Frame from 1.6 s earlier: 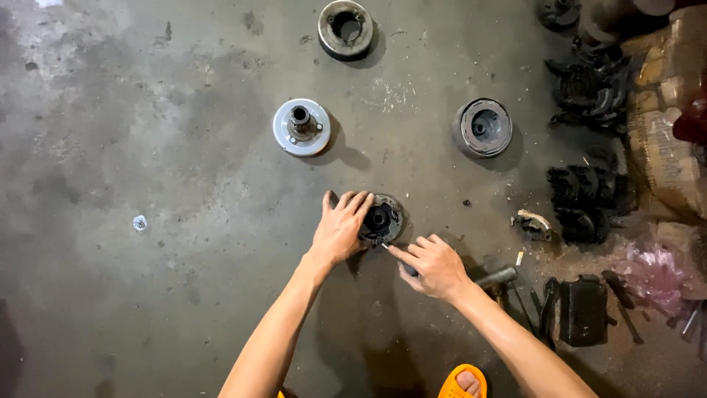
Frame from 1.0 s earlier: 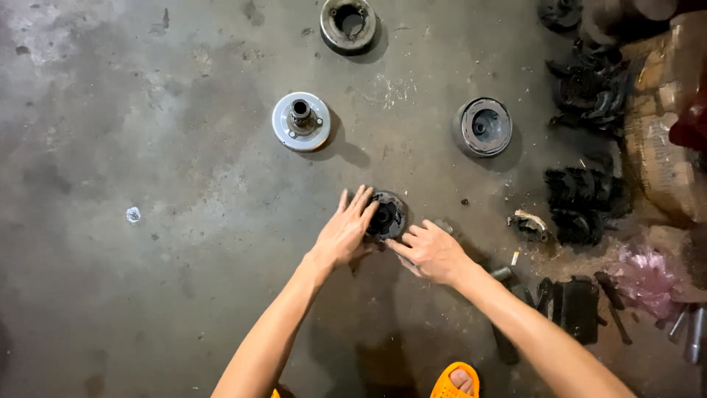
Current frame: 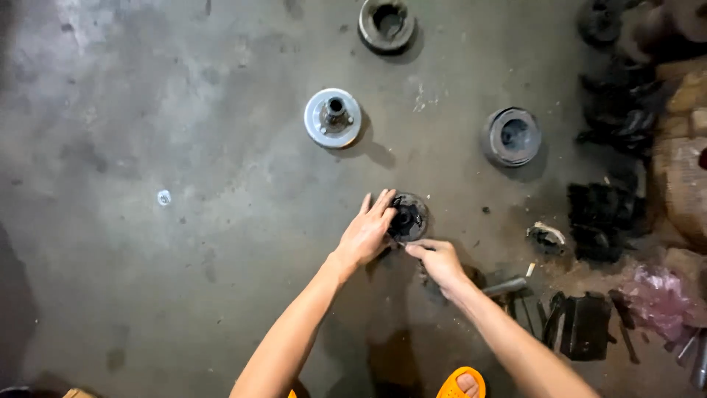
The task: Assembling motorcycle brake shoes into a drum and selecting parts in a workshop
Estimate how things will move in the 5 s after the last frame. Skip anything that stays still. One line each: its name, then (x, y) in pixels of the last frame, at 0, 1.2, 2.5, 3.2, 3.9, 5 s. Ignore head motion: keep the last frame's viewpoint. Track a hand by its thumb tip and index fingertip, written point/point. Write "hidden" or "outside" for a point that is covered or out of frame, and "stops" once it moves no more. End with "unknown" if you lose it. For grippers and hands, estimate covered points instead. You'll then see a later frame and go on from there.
pick tool with dark T-handle: (418, 254) (433, 258) (462, 242) (448, 249) (434, 255) (431, 266)
left hand: (387, 248)/(390, 215) (382, 228)/(371, 191) (383, 239)/(401, 194) (395, 247)/(391, 211) (397, 243)/(394, 243) (375, 247)/(411, 196)
right hand: (407, 250)/(405, 247) (432, 264)/(432, 259) (419, 252)/(414, 242) (418, 249)/(414, 247) (435, 261)/(434, 261) (434, 269)/(432, 264)

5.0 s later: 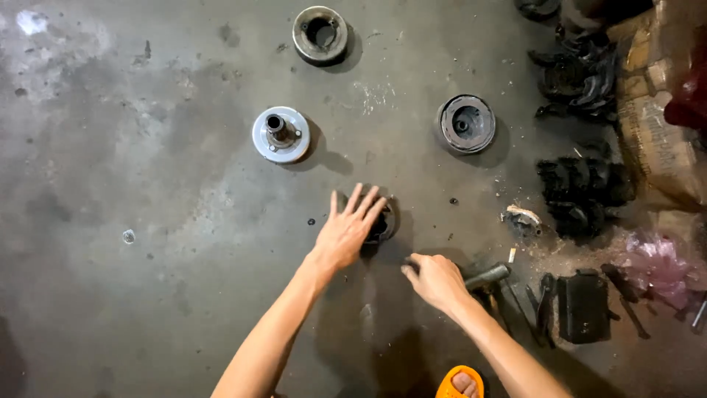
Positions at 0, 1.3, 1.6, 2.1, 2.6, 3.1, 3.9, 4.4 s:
pick tool with dark T-handle: (411, 265) (385, 244) (384, 245) (431, 223) (433, 215) (399, 253) (465, 245) (465, 245)
left hand: (352, 254)/(379, 198) (372, 248)/(366, 201) (372, 247)/(364, 202) (373, 246)/(364, 202) (376, 247)/(363, 202) (372, 242)/(369, 214) (310, 218)/(309, 215) (391, 245)/(366, 190)
right hand: (410, 268)/(411, 263) (393, 254)/(388, 243) (393, 253)/(388, 243) (395, 244)/(389, 240) (400, 248)/(393, 242) (391, 256)/(392, 252) (483, 296)/(499, 278) (494, 328)/(506, 316)

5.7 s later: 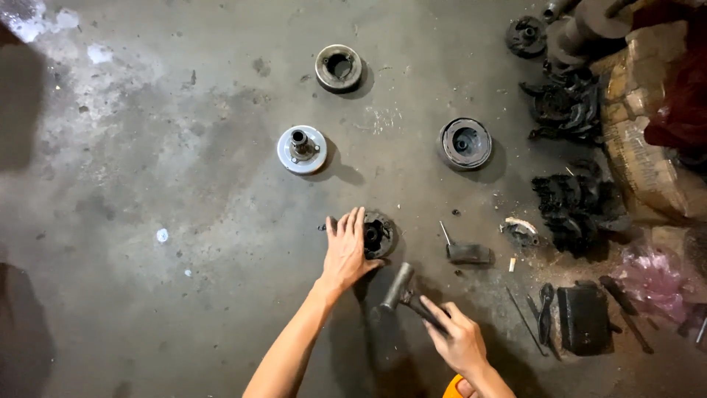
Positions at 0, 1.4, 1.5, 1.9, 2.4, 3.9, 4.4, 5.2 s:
left hand: (383, 264)/(360, 209) (351, 226)/(356, 228) (353, 226)/(357, 227) (355, 226)/(357, 223) (314, 230)/(311, 229) (315, 251)/(313, 242) (320, 252)/(319, 243) (295, 265)/(294, 256)
right hand: (429, 325)/(424, 297) (389, 231)/(396, 224) (389, 232)/(396, 224) (390, 231)/(396, 225) (375, 261)/(376, 255) (377, 259)/(379, 254) (377, 261)/(380, 255) (328, 224)/(323, 222)

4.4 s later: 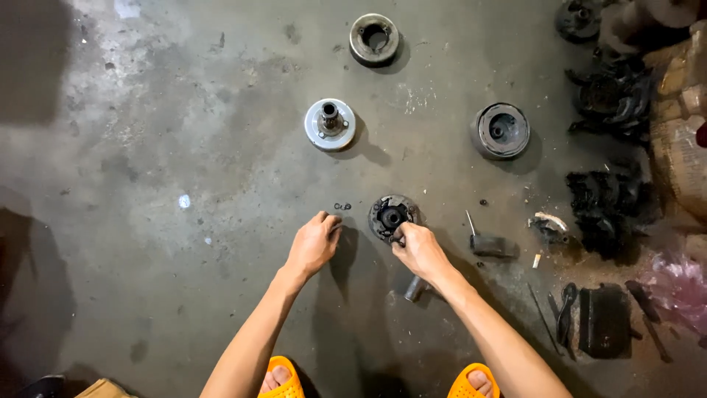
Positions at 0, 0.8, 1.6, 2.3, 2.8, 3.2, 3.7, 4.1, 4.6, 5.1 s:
black round clutch hub plate: (392, 218) (399, 216) (394, 218) (405, 232) (404, 233) (400, 222) (408, 219) (407, 222) (403, 219) (411, 218)
ring of curved metal shoes: (393, 217) (400, 215) (395, 217) (405, 230) (403, 231) (399, 221) (407, 216) (406, 217) (401, 219) (412, 212)
steel hammer with wooden handle: (416, 289) (416, 289) (441, 257) (430, 230) (449, 232) (441, 234) (434, 229) (432, 225) (449, 233) (428, 226)
left hand: (338, 232)/(338, 223) (312, 243)/(312, 234) (399, 245)/(382, 194) (414, 254)/(395, 196) (395, 261)/(405, 202) (407, 250)/(392, 195) (416, 246)/(396, 188) (415, 248)/(398, 192) (395, 259)/(392, 192) (415, 241)/(399, 182)
right hand: (396, 246)/(399, 240) (350, 204)/(344, 202) (437, 284)/(436, 259) (431, 255)/(430, 222) (443, 259)/(446, 230) (432, 263)/(438, 230) (431, 252)/(436, 220) (434, 251)/(435, 220) (442, 263)/(444, 236) (430, 252)/(429, 222)

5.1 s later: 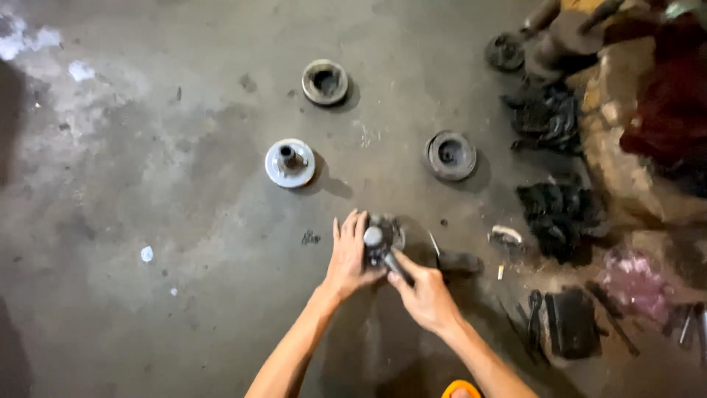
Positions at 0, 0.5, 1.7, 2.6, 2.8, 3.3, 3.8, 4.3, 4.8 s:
black round clutch hub plate: (377, 245) hidden (360, 256) (356, 244) (356, 242) (357, 242) (375, 247) (369, 251) (369, 251)
ring of curved metal shoes: (379, 239) (367, 212) (380, 177) (380, 177) (380, 177) (380, 177) (378, 180) (292, 220) (270, 245)
steel hammer with wooden handle: (386, 254) (411, 309) (423, 291) stops
left hand: (384, 267)/(362, 211) (376, 246)/(349, 189) (363, 262)/(356, 249) (356, 254)/(359, 239) (354, 255)/(363, 239) (358, 255)/(366, 240) (365, 251)/(362, 238) (288, 223)/(283, 211) (256, 258)/(258, 240)
right hand: (396, 277)/(393, 247) (418, 329)/(421, 299) (377, 274)/(376, 269) (369, 265)/(374, 260) (369, 260)/(375, 247) (378, 235)/(388, 236) (365, 200)/(383, 157) (314, 226)/(305, 173) (286, 252)/(287, 238)

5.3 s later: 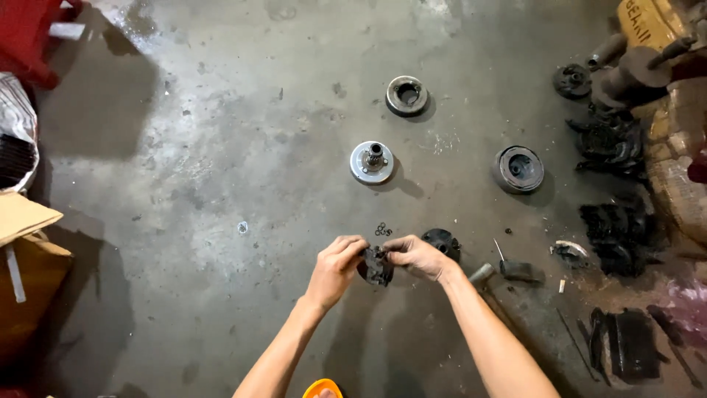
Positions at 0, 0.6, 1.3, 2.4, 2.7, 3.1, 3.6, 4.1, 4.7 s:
ring of curved metal shoes: (374, 265) (367, 248) (350, 259) (351, 258) (360, 244) (371, 244) (368, 245) (377, 236) (370, 236)
left hand: (363, 256)/(367, 245) (362, 251)/(355, 257) (271, 321)/(255, 317) (343, 251)/(332, 257) (346, 247)/(347, 251) (362, 252)/(359, 248) (361, 254)/(350, 249) (339, 239)/(331, 234) (363, 237)/(357, 230)
right hand: (385, 257)/(379, 248) (372, 250)/(371, 236) (358, 252)/(358, 243) (372, 263)/(373, 266) (373, 249)/(375, 255) (374, 245)/(376, 221) (374, 256)/(377, 241) (375, 237)/(378, 225) (382, 231)/(381, 227)

